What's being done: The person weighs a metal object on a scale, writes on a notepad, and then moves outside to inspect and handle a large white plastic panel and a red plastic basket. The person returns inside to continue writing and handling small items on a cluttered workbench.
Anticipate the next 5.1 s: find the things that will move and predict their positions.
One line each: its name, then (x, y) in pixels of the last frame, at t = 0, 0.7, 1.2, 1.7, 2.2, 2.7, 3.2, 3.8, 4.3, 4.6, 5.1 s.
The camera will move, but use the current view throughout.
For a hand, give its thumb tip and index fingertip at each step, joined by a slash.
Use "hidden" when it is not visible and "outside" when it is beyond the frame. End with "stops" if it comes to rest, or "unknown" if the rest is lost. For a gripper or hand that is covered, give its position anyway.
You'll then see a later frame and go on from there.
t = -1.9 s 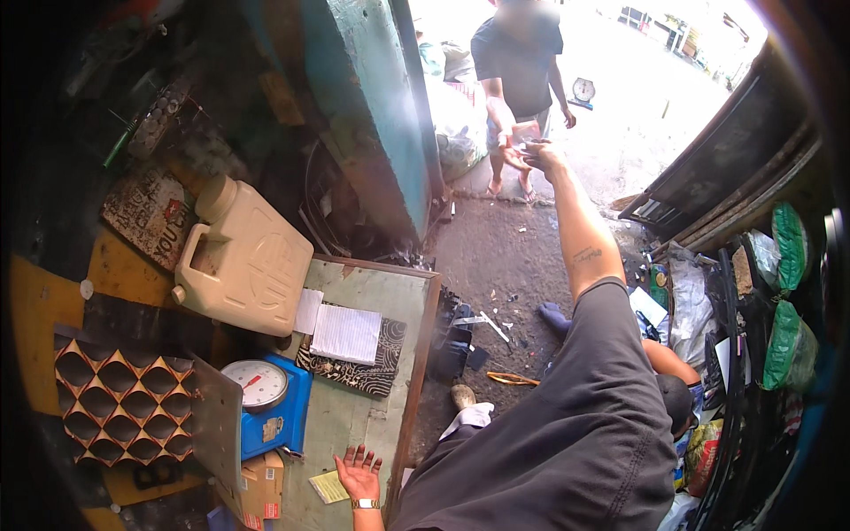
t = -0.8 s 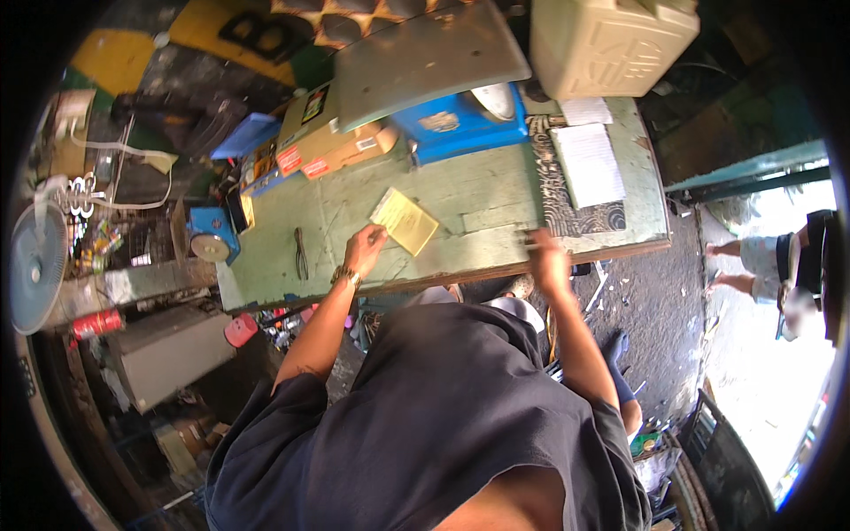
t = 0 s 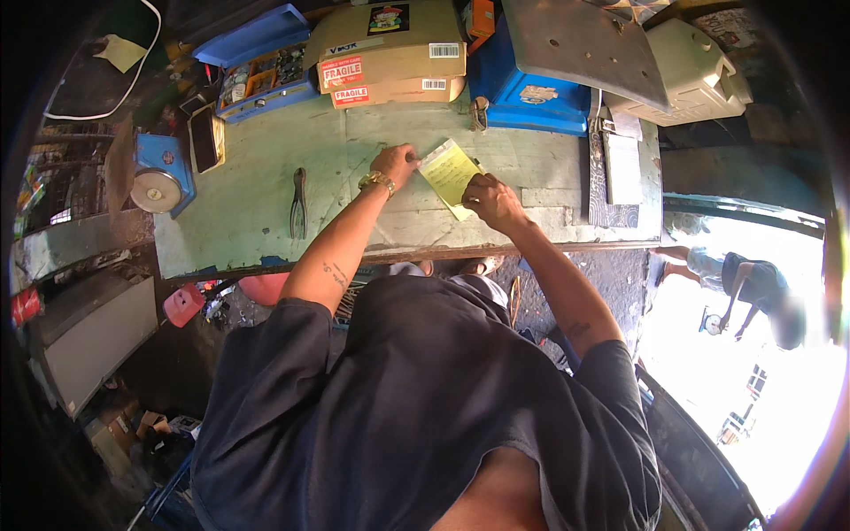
yellow paper slip: (453, 178) (454, 166) (524, 144) (413, 177) (219, 175) (148, 56) (136, 25) (133, 21) (138, 23) (117, 56) (117, 56)
left hand: (420, 162)/(412, 159) (421, 166)/(413, 165) (412, 167)/(409, 165) (400, 183)/(400, 183) (209, 170)/(211, 177) (144, 60)/(147, 61) (128, 24)/(129, 27) (131, 14)/(123, 25) (132, 15)/(125, 24) (131, 57)/(119, 67) (234, 64)/(223, 49)
right hand: (468, 203)/(467, 199) (472, 189)/(474, 186) (543, 173)/(546, 169) (433, 232)/(426, 219) (418, 119)/(410, 113) (130, 33)/(126, 30) unknown

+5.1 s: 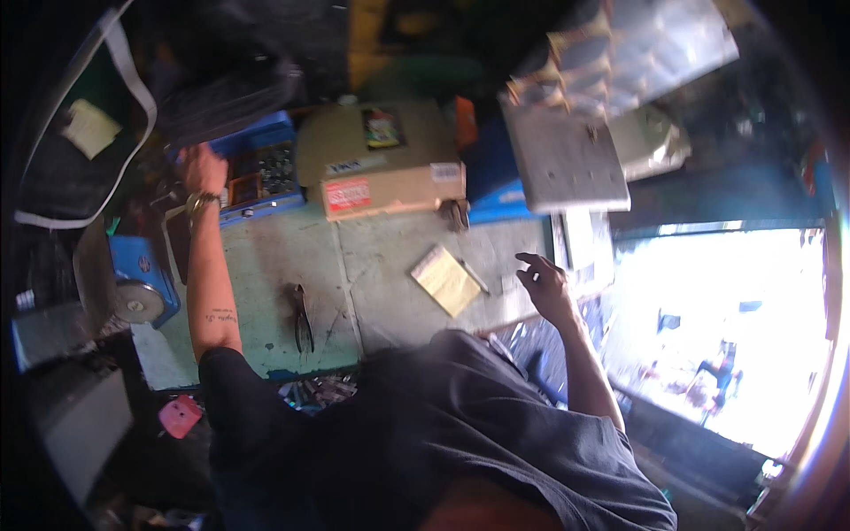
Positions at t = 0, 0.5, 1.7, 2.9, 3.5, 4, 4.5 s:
blue metal cash box: (255, 173) (245, 191) hidden (263, 194) stops
left hand: (218, 154)/(206, 134) (230, 241)/(216, 220) (437, 272)/(447, 254) (375, 316)/(378, 293) (360, 332)/(357, 315) (365, 337)/(362, 319) (348, 374)/(337, 358)
right hand: (521, 275)/(520, 256) (470, 289)/(472, 283) (509, 402)/(509, 397) (494, 318)/(491, 313) (483, 333)/(479, 327) (486, 346)/(481, 338) (470, 350)/(465, 342)

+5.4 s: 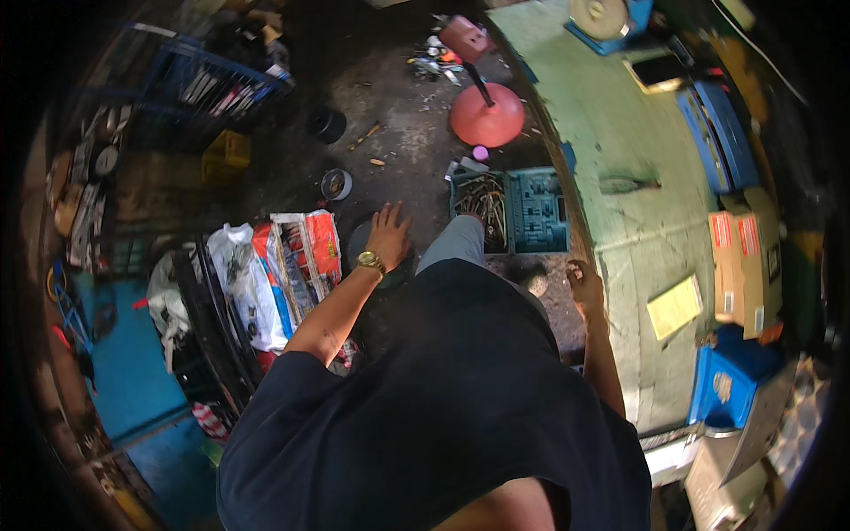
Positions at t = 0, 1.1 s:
dark pliers: (628, 185) (657, 223)
left hand: (408, 237)/(408, 216) (351, 157)/(350, 145)
right hand: (568, 270)/(570, 262) (645, 237)/(650, 257)

